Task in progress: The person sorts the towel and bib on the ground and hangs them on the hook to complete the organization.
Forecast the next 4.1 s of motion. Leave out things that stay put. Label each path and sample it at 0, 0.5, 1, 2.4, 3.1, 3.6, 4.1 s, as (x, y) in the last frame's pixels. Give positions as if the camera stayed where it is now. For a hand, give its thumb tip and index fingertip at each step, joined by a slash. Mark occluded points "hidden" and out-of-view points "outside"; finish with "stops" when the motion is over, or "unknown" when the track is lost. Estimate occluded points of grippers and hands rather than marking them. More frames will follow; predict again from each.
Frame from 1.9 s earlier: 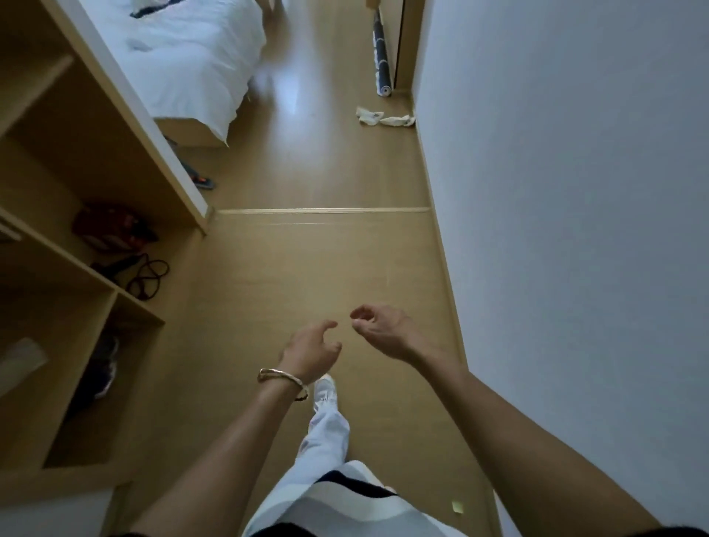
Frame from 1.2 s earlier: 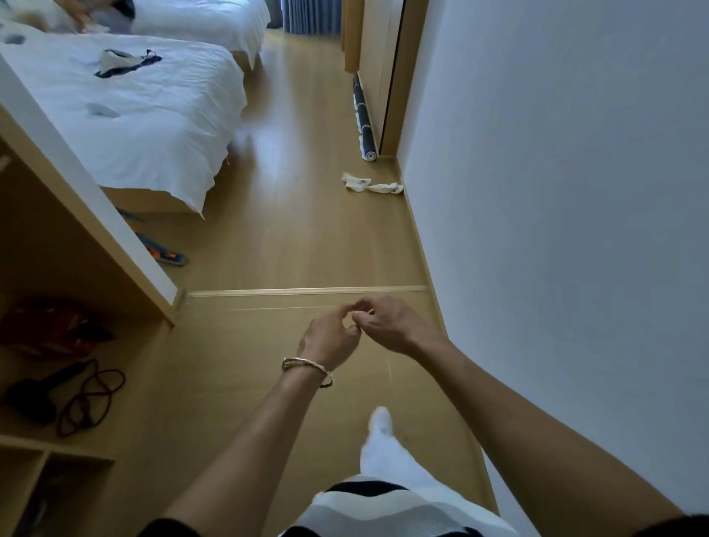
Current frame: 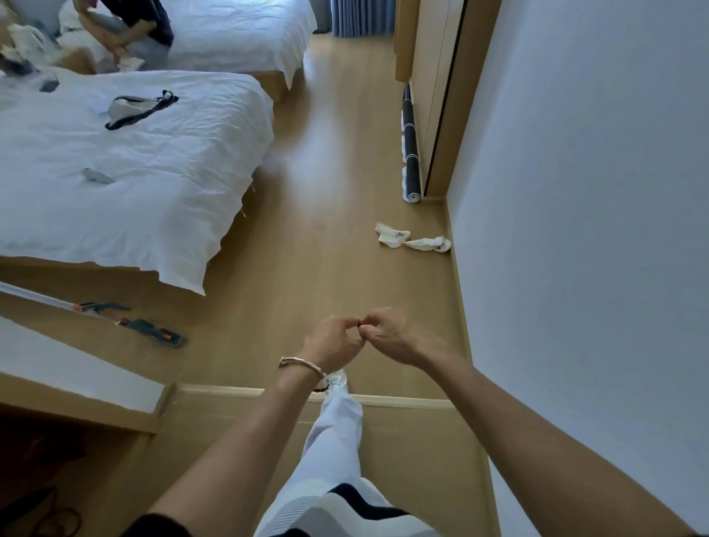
cream towel with bear logo: (429, 244) (429, 244) (429, 244) (429, 244) (432, 240) (409, 185) (410, 88)
left hand: (367, 329)/(369, 319) (383, 185)/(390, 181) (395, 131)/(399, 130) (400, 227)/(404, 228) (392, 237)/(394, 238) (408, 176)/(405, 177) (405, 67)/(402, 62)
right hand: (363, 325)/(361, 336) (384, 180)/(381, 190) (396, 130)/(394, 139) (404, 231)/(402, 234) (411, 243)/(412, 244) (415, 178)/(415, 183) (407, 70)/(410, 67)

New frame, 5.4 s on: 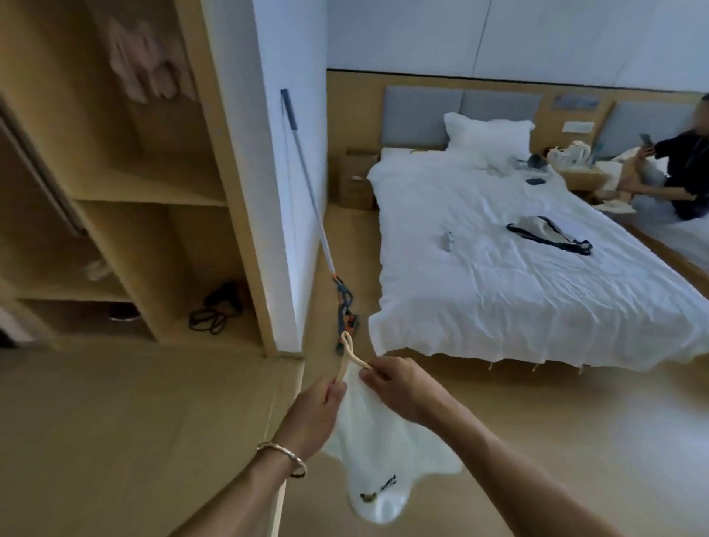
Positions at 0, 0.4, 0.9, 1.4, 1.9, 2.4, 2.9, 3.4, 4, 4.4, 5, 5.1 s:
cream towel with bear logo: (382, 445) (19, 444) outside outside outside outside outside outside outside outside outside outside
left hand: (343, 381)/(343, 397) (64, 373)/(84, 384) outside outside outside outside outside outside outside outside outside outside
right hand: (363, 368)/(375, 390) (79, 376)/(95, 386) outside outside outside outside outside outside outside outside outside outside

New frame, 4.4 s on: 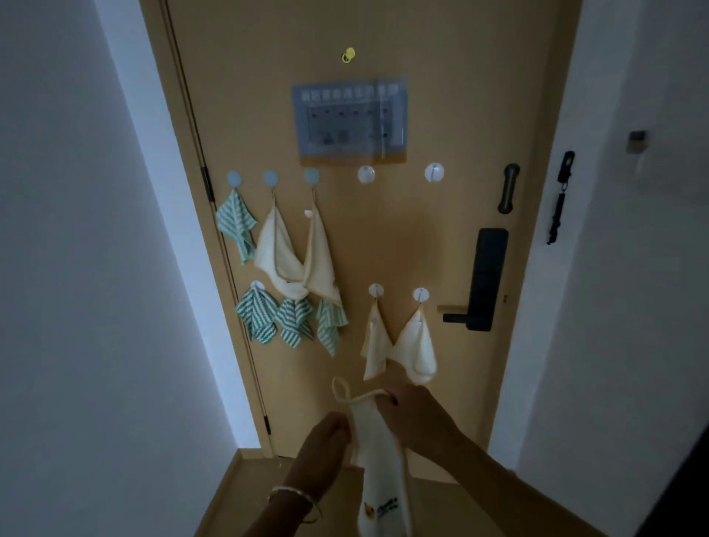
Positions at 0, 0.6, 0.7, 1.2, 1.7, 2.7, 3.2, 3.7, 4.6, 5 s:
cream towel with bear logo: (381, 465) (399, 349) (394, 337) (361, 263) (360, 226) (363, 226) (364, 238) (369, 228) (366, 247) hidden
left hand: (346, 429)/(360, 431) (377, 327)/(377, 342) (375, 317)/(375, 331) (360, 249)/(362, 260) (360, 209)/(362, 217) (360, 197)/(370, 202) (363, 217)/(370, 225) (366, 247)/(372, 254) (277, 342)/(284, 344) outside
right hand: (379, 394)/(390, 412) (398, 317)/(411, 327) (391, 311)/(404, 321) (362, 244)/(367, 251) (362, 206)/(368, 215) (365, 191)/(367, 201) (367, 212)/(369, 223) (371, 246)/(372, 247) (290, 341)/(285, 348) outside

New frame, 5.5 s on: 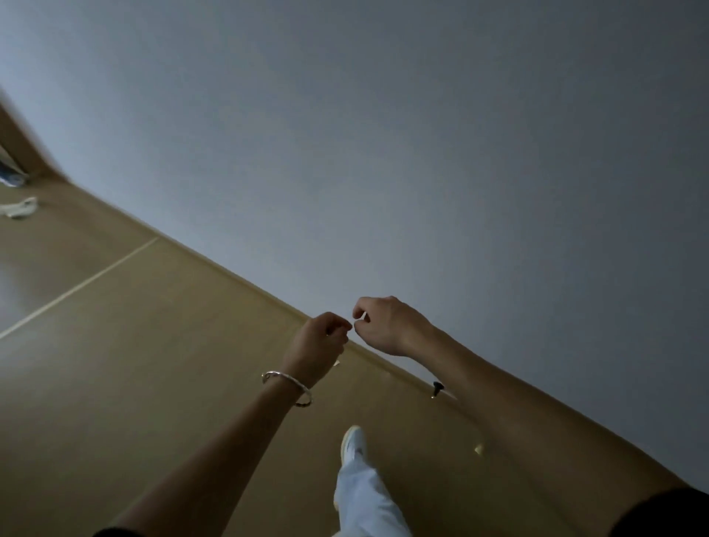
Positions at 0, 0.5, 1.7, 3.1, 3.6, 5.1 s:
left hand: (343, 326)/(353, 328) (239, 209)/(246, 209) outside outside outside outside
right hand: (355, 316)/(354, 309) (242, 196)/(242, 200) outside outside outside outside

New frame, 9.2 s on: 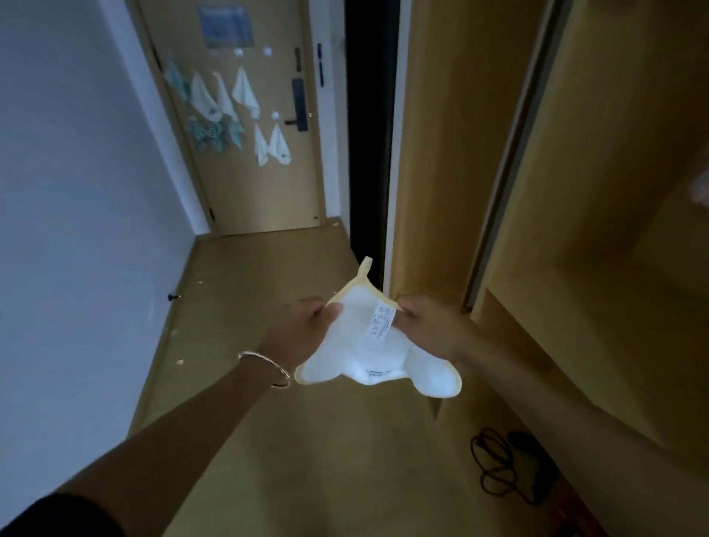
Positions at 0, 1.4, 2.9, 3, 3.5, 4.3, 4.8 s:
cream scalloped bib with dark lettering: (371, 341) (303, 146) (243, 124) (239, 122) (243, 114) (242, 104) (255, 102)
left hand: (336, 299)/(320, 327) (289, 109)/(290, 119) (231, 100)/(234, 107) (227, 99)/(229, 106) (230, 98)/(233, 104) (234, 91)/(236, 96) (247, 85)/(248, 88)
right hand: (387, 310)/(406, 328) (303, 118)/(311, 126) (240, 103)/(243, 102) (237, 101)/(240, 102) (237, 100)/(243, 100) (242, 94)/(246, 97) (254, 87)/(256, 91)

